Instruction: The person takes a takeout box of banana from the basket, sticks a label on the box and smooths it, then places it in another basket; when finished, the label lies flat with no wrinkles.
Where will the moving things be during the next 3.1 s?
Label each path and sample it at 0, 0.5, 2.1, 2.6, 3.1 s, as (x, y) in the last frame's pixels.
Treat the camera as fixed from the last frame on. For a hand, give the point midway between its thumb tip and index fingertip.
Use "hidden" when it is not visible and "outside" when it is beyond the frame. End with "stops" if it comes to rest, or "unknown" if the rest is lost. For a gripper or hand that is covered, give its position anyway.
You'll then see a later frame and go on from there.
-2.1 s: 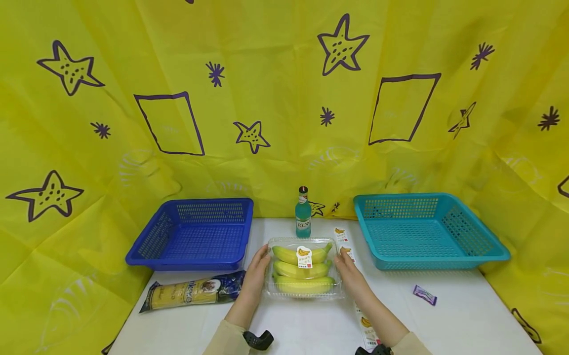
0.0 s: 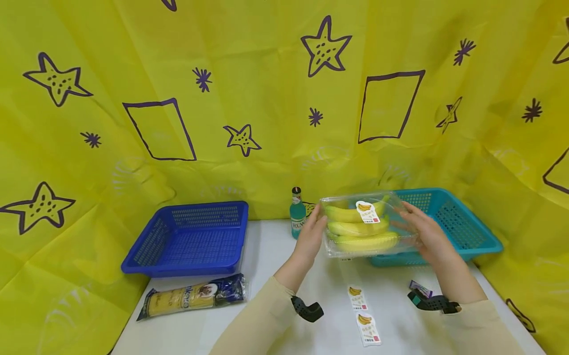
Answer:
clear plastic box of bananas: (362, 225) (383, 220) (404, 225) stops
left hand: (327, 209) (350, 204) (392, 235) (397, 248) (392, 247)
right hand: (408, 206) (424, 201) (444, 210) (440, 213) unknown

